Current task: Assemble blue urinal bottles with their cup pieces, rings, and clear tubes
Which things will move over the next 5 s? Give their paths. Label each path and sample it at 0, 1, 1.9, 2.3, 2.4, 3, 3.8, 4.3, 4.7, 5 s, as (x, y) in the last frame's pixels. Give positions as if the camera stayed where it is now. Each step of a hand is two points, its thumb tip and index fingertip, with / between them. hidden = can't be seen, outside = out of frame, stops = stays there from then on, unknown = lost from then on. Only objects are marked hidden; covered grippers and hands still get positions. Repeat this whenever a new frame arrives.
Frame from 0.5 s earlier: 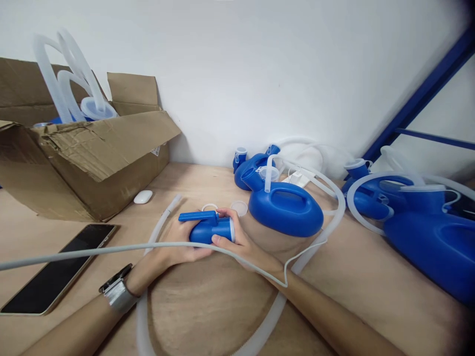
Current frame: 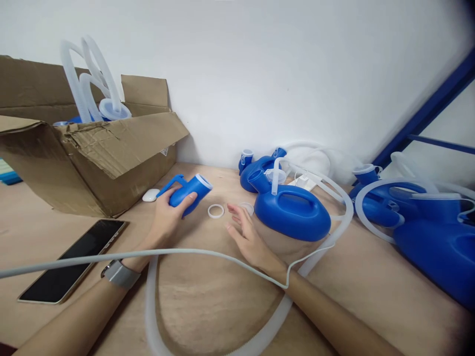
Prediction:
small blue cup piece with handle: (189, 194) (200, 204) (200, 201) (210, 212) (210, 211) (202, 207) (200, 204) stops
white plastic ring: (216, 211) (216, 226) (259, 183) (281, 185) (281, 185) (263, 198) (257, 198) (252, 197) (249, 207) (246, 210)
large blue urinal bottle: (292, 213) (292, 213) (292, 213) (292, 213) (294, 215) (285, 240) (293, 240) (296, 240) (290, 236) (292, 236)
left hand: (198, 193)/(186, 189) (210, 207)/(201, 192) (207, 211)/(174, 177) (209, 208)/(196, 185) (205, 203)/(195, 185) (197, 196)/(194, 190) (264, 212)/(281, 209) (247, 203)/(244, 208) (248, 212)/(239, 220) (249, 214)/(244, 210)
right hand: (228, 222)/(226, 205) (223, 228)/(219, 228) (255, 186)/(259, 193) (278, 183)/(281, 189) (279, 184)/(281, 188) (261, 199)/(257, 196) (251, 224)/(253, 167) (259, 237)/(249, 180) (261, 224)/(257, 197) (259, 223)/(257, 196)

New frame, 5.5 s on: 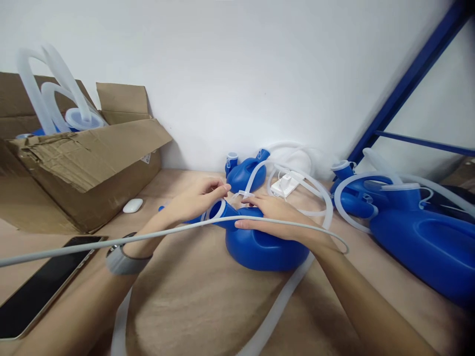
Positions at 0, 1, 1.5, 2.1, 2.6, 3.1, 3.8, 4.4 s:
small blue cup piece with handle: (190, 219) (190, 219) (190, 219) (190, 219) (190, 219) (190, 219) (190, 219) (195, 210)
white plastic ring: (217, 210) (213, 213) (213, 213) (215, 214) (224, 199) (232, 185) stops
large blue urinal bottle: (266, 241) (262, 243) (263, 243) (264, 243) (264, 242) (267, 242) (281, 228) (280, 227)
clear round lid with tether loop: hidden hidden hidden hidden hidden hidden (229, 210) (229, 223)
left hand: (234, 186)/(224, 201) (235, 188)/(233, 212) (234, 183)/(232, 212) (229, 174)/(235, 210) (234, 178)/(238, 209) (222, 170)/(244, 188) (221, 217)/(223, 220) (209, 210)/(209, 206)
right hand: (235, 222)/(238, 201) (264, 226)/(264, 213) (281, 268)/(283, 214) (279, 267)/(284, 215) (280, 263)/(283, 215) (284, 262)/(286, 214) (294, 240)/(302, 204) (291, 240)/(300, 204)

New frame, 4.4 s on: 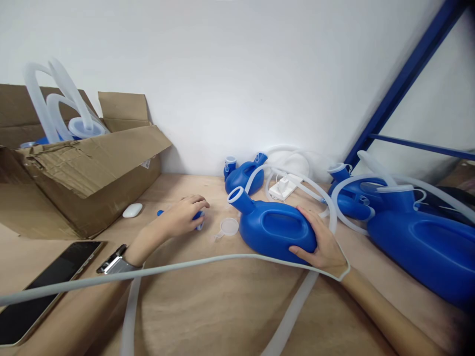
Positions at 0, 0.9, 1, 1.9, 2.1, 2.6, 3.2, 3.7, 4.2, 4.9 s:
small blue cup piece with handle: (193, 215) (205, 216) (206, 215) (200, 223) (197, 225) (198, 220) (198, 226) (200, 236) (205, 229) (203, 230)
clear round lid with tether loop: (229, 226) (229, 226) (229, 226) (229, 226) (214, 232) (218, 215) (214, 218) (218, 219) (227, 212) (230, 224)
left hand: (208, 214)/(208, 210) (204, 227)/(212, 205) (203, 225)/(217, 207) (200, 231)/(212, 214) (199, 236)/(208, 215) (199, 231)/(200, 205) (204, 235)/(196, 207) (199, 226)/(199, 218) (194, 241)/(199, 201) (198, 234)/(200, 215)
right hand: (288, 243)/(297, 207) (281, 237)/(291, 205) (275, 239)/(287, 206) (242, 274)/(234, 265) (211, 259)/(216, 223) (208, 235)/(219, 204) (217, 232)/(213, 210) (212, 238)/(216, 211) (221, 225)/(227, 202) (218, 232)/(226, 204)

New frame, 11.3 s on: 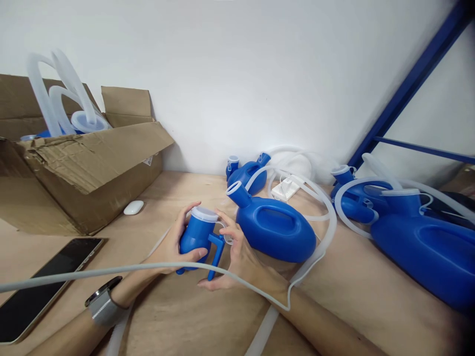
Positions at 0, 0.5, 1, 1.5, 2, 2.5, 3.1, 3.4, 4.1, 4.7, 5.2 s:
small blue cup piece with handle: (198, 235) (199, 237) (196, 230) (195, 227) (195, 228) (195, 228) (193, 231) (194, 230) (196, 235) (188, 220) (202, 228)
clear round lid with tether loop: (205, 214) (205, 216) (199, 209) (197, 208) (197, 210) (198, 211) (197, 216) (198, 217) (203, 223) (187, 204) (188, 211)
left hand: (207, 249)/(195, 204) (209, 247)/(198, 207) (208, 238)/(191, 200) (207, 237)/(187, 198) (206, 239)/(188, 200) (205, 237)/(187, 200) (203, 240)/(184, 203) (202, 240)/(185, 204) (203, 243)/(192, 208) (202, 228)/(174, 197) (197, 222)/(183, 212)

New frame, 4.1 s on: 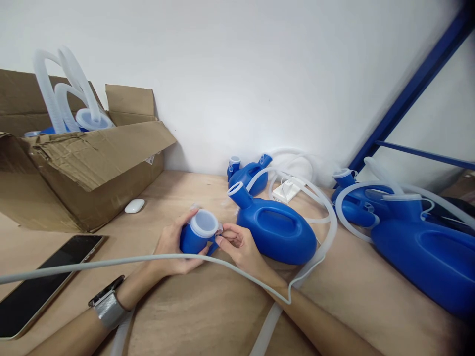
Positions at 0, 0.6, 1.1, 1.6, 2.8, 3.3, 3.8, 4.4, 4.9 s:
small blue cup piece with handle: (197, 234) (190, 220) (203, 228) (198, 217) (199, 212) (200, 210) (195, 209) (196, 215) (201, 219)
clear round lid with tether loop: (204, 222) (189, 204) (190, 211) (181, 208) (180, 212) (178, 212) (170, 219) (169, 219) (180, 217)
long clear tube with cap: (303, 274) (303, 274) (303, 274) (303, 274) (303, 274) (294, 278) (286, 275) (303, 276) (305, 280)
left hand: (204, 243)/(194, 207) (203, 228)/(176, 197) (198, 221)/(184, 211) (191, 209)/(173, 216) (192, 209)/(182, 204) (189, 210)/(181, 206) (182, 216)/(172, 212) (178, 217)/(172, 211) (189, 213)/(186, 208)
right hand: (213, 237)/(214, 234) (212, 231)/(209, 228) (225, 218)/(221, 219) (215, 231)/(222, 210) (259, 178)/(258, 193) (237, 181)/(232, 181) (246, 184)/(246, 169) (257, 189)/(257, 175) (257, 185)/(253, 171)

